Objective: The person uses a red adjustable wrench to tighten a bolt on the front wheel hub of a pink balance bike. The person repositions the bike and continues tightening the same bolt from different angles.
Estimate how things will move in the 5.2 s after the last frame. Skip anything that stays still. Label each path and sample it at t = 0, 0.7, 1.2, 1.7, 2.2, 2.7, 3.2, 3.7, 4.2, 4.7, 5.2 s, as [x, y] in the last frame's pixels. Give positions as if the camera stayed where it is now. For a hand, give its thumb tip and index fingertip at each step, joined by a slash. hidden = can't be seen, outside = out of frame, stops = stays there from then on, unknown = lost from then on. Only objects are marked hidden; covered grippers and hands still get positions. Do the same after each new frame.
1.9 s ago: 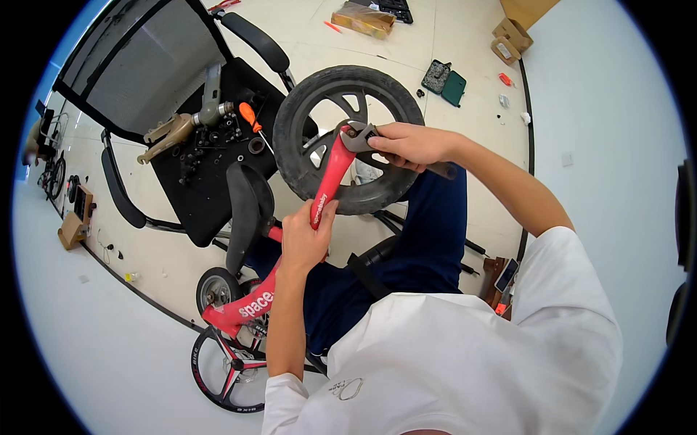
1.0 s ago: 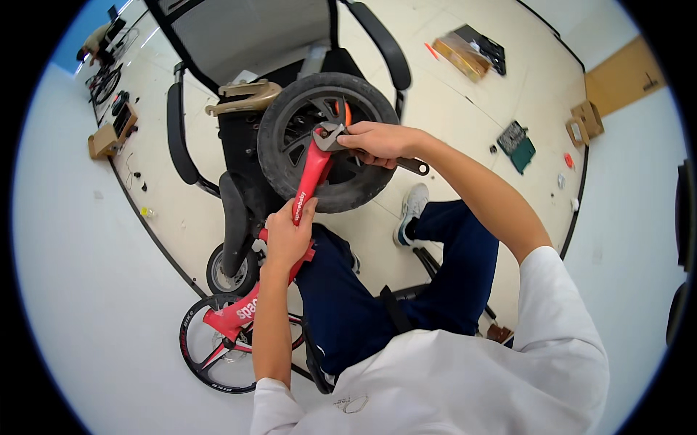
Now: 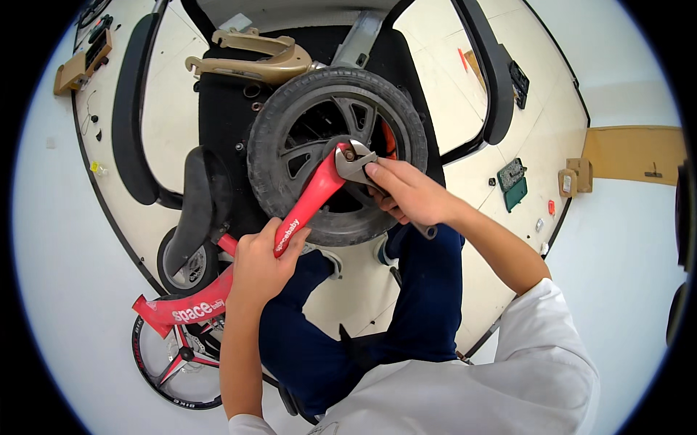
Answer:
steel adjustable wrench: [376, 182] [373, 201] [374, 186] [370, 199] [368, 199] [371, 201] [372, 201] [374, 199] [370, 199] [360, 203] [346, 204]
pink balance bike: [285, 236] [287, 252] [290, 241] [295, 240] [294, 242] stops
left hand: [307, 233]/[284, 241] [306, 249]/[287, 253] [317, 225]/[291, 228] [319, 231]/[294, 233] [317, 230]/[293, 235] [317, 230]/[293, 237] [317, 230]/[293, 237] [316, 228]/[293, 238] [318, 229]/[294, 236] [316, 227]/[293, 235] [313, 225]/[292, 236]
right hand: [368, 162]/[376, 192] [366, 185]/[372, 210] [363, 171]/[375, 191] [365, 187]/[367, 206] [367, 180]/[357, 198] [364, 180]/[361, 185] [358, 184]/[360, 190] [363, 182]/[364, 186] [361, 184]/[361, 186] [354, 181]/[349, 193] [344, 182]/[344, 194]

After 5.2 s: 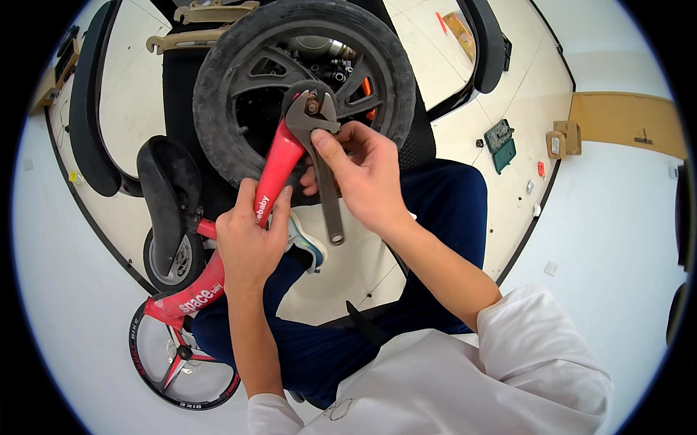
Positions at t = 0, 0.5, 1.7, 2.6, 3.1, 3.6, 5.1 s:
steel adjustable wrench: [321, 159] [357, 130] [341, 146] [347, 182] [351, 169] [346, 141] [345, 170]
right hand: [316, 133]/[319, 148] [336, 118]/[347, 128] [326, 129]/[341, 139] [342, 161]/[333, 161] [344, 154]/[336, 138] [336, 142]/[339, 107] [336, 156]/[339, 132]

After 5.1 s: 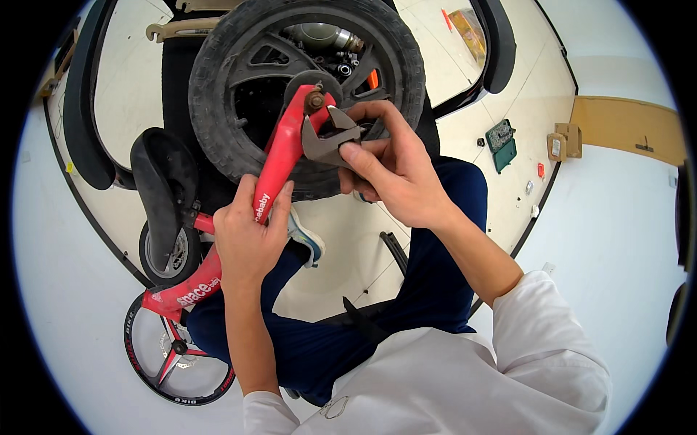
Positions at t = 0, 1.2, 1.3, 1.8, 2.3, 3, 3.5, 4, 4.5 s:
steel adjustable wrench: [352, 163] [352, 146] [352, 146] [355, 131] [324, 158] [315, 160] [371, 112] [367, 84] [340, 60]
left hand: [289, 183]/[264, 202] [289, 186]/[265, 203] [289, 186]/[265, 203] [288, 186]/[264, 204] [289, 185]/[264, 203] [254, 190]/[268, 203] [257, 185]/[267, 207] [257, 183]/[267, 207] [260, 176]/[266, 202]
right hand: [344, 148]/[347, 124] [346, 133]/[345, 103] [346, 132]/[345, 102] [342, 128]/[342, 96] [322, 135]/[314, 167] [311, 136]/[298, 166] [351, 114]/[384, 128] [346, 96]/[388, 86] [347, 76]/[372, 40]

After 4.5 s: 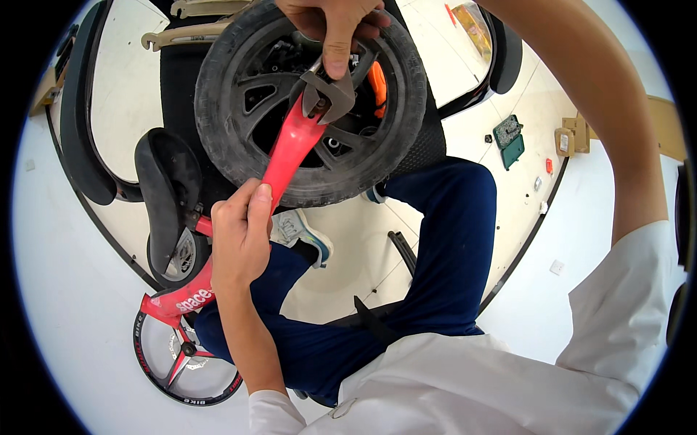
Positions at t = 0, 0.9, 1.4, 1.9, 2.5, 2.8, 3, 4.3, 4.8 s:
steel adjustable wrench: [337, 63] [373, 105] [374, 105] [373, 112] [358, 132] [362, 106] [358, 123] [361, 102] [345, 130]
right hand: [344, 79]/[370, 41] [350, 104]/[376, 117] [346, 97]/[370, 110] [357, 112]/[380, 108] [344, 131]/[348, 146] [347, 115]/[374, 124] [342, 123]/[357, 138] [335, 100]/[364, 121] [337, 117]/[347, 152]

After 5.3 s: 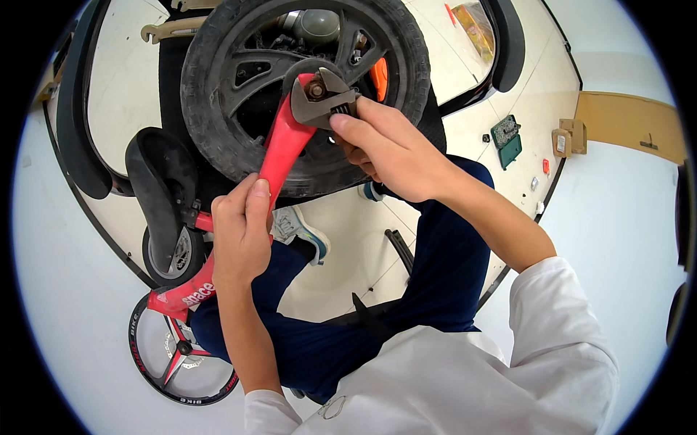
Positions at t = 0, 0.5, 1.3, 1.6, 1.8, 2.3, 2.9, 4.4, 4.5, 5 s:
steel adjustable wrench: [348, 124] [347, 126] [348, 134] [351, 138] [351, 134] [359, 141] [356, 134] [366, 101] stops
right hand: [336, 116]/[348, 143] [335, 110]/[341, 146] [341, 111]/[333, 114] [337, 110]/[339, 125] [335, 118]/[345, 137] [344, 121]/[353, 158] [343, 116]/[360, 167] [343, 99]/[382, 120] [342, 99]/[388, 116] [342, 97]/[393, 120]

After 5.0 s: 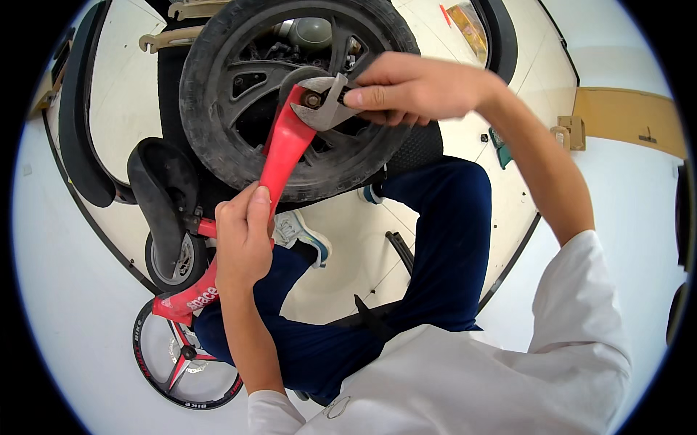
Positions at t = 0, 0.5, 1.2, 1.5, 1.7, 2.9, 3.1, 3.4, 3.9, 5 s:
steel adjustable wrench: [362, 100] [348, 126] [362, 113] [363, 106] [363, 106] [355, 119] [355, 120] [357, 120] [366, 109] [367, 116]
right hand: [341, 101]/[391, 123] [332, 113]/[350, 154] [337, 106]/[369, 131] [342, 102]/[367, 124] [340, 104]/[370, 127] [337, 110]/[342, 109] [336, 111]/[346, 120] [339, 109]/[359, 141] [355, 128]/[368, 115] [341, 100]/[364, 143]

